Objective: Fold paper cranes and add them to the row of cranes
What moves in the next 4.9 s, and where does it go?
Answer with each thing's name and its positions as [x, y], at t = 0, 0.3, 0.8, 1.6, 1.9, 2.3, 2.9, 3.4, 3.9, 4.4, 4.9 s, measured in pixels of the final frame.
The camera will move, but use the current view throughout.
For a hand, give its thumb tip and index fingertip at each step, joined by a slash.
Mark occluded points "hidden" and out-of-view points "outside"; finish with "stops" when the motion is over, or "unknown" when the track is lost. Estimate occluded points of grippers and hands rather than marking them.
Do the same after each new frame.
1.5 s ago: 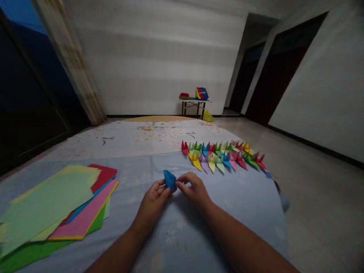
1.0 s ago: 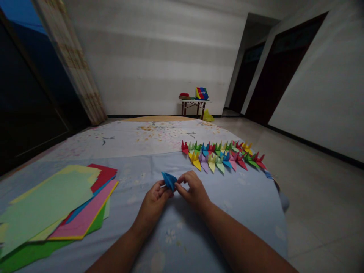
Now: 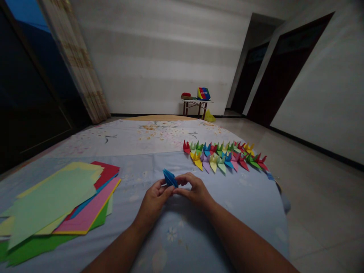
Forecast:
blue folded paper crane: [171, 179] [171, 179] [173, 181] [175, 181] [175, 181] [174, 182] [174, 181] [174, 183] [175, 189] stops
left hand: [174, 185]/[173, 179] [176, 187]/[172, 179] [177, 191]/[174, 183] [176, 192]/[174, 186] [177, 193]/[173, 185] [179, 193]/[166, 179] [171, 188]/[169, 182] [171, 187]/[171, 186] [173, 193]/[172, 187] [176, 202]/[177, 200] [183, 211]/[180, 198]
right hand: [173, 193]/[174, 181] [179, 183]/[178, 179] [179, 188]/[177, 183] [175, 186]/[176, 184] [175, 187]/[176, 185] [174, 189]/[174, 186] [174, 189]/[177, 186] [175, 191]/[176, 185] [178, 187]/[178, 191] [177, 190]/[180, 186] [177, 189]/[180, 186]

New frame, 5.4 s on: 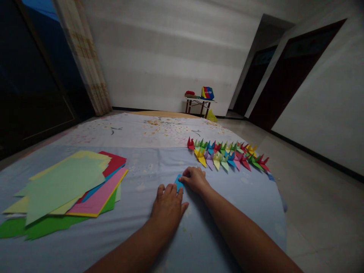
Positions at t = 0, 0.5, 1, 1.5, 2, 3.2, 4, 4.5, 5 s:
left hand: [186, 201]/[184, 189] [186, 202]/[184, 190] [186, 202]/[183, 189] [188, 201]/[184, 189] [180, 190]/[180, 186] [176, 188]/[176, 182] [179, 191]/[184, 187] [178, 194]/[184, 190] [178, 197]/[184, 192]
right hand: [179, 178]/[184, 177] [175, 179]/[182, 176] [177, 171]/[183, 173] [180, 175]/[184, 176] [182, 181]/[184, 181] [184, 182]/[183, 181] [189, 188]/[184, 188] [189, 190]/[183, 188] [192, 190]/[183, 188]

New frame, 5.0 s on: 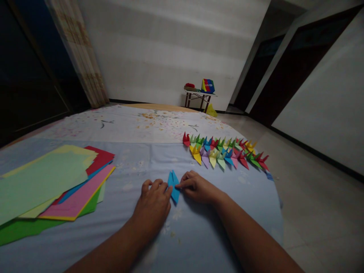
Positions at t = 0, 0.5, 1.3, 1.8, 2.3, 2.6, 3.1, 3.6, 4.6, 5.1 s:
blue folded paper crane: [173, 187] [174, 188] [173, 188] [174, 186] [174, 186] [170, 182] [168, 178] [175, 185] stops
left hand: [167, 199]/[174, 192] [167, 198]/[174, 191] [166, 198]/[174, 191] [167, 196]/[174, 192] [171, 192]/[174, 193] [175, 187]/[173, 186] [169, 177]/[168, 175] [172, 184]/[172, 181] [175, 198]/[177, 190] [174, 195]/[177, 190]
right hand: [184, 191]/[174, 188] [184, 194]/[174, 189] [184, 196]/[176, 193] [185, 183]/[180, 180] [178, 186]/[180, 185] [179, 187]/[173, 180] [181, 179]/[180, 174] [176, 185]/[174, 185] [178, 183]/[176, 174] [180, 184]/[176, 181]

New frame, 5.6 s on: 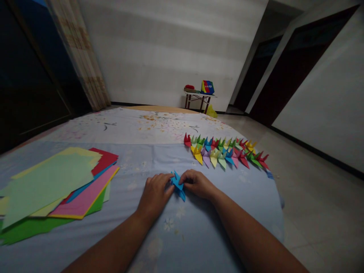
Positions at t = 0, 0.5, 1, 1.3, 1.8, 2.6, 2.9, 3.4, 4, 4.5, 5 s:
left hand: [174, 187]/[175, 179] [175, 191]/[178, 189] [179, 193]/[181, 190] [177, 193]/[180, 188] [177, 194]/[181, 192] [172, 200]/[183, 191] [178, 196]/[182, 192] [179, 198]/[183, 193] [179, 202]/[186, 195] [178, 204]/[186, 197] [178, 201]/[185, 193]

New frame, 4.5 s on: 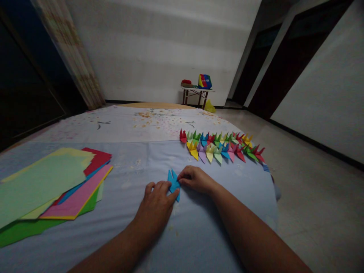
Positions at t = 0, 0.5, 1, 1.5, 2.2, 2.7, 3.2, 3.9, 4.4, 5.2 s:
left hand: [172, 200]/[181, 193] [172, 198]/[179, 190] [173, 192]/[178, 188] [174, 192]/[179, 188] [174, 200]/[182, 190] [173, 201]/[182, 190] [171, 208]/[179, 194] [168, 206]/[180, 195] [168, 208]/[180, 194] [174, 203]/[183, 190]

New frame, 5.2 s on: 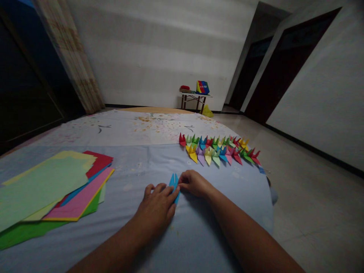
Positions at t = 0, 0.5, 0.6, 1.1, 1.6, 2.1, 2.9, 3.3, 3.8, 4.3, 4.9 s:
blue folded paper crane: [175, 187] [175, 188] [174, 189] [172, 189] [173, 192] [176, 196] [177, 201] [178, 202] [177, 202] [177, 197] [174, 197]
left hand: [175, 204]/[183, 191] [175, 193]/[178, 186] [170, 188]/[172, 181] [170, 179]/[166, 172] [173, 180]/[174, 179] [178, 184]/[178, 181] [181, 188]/[182, 186] [181, 188]/[180, 188] [180, 188]/[180, 188] [178, 183]/[177, 186] [176, 179]/[175, 185]
right hand: [179, 187]/[179, 187] [177, 182]/[179, 181] [176, 184]/[178, 181] [174, 182]/[174, 174] [175, 183]/[175, 177] [176, 179]/[174, 172] [179, 181]/[179, 181] [178, 181]/[178, 182] [175, 182]/[177, 184] [177, 175]/[175, 176] [175, 181]/[178, 186]

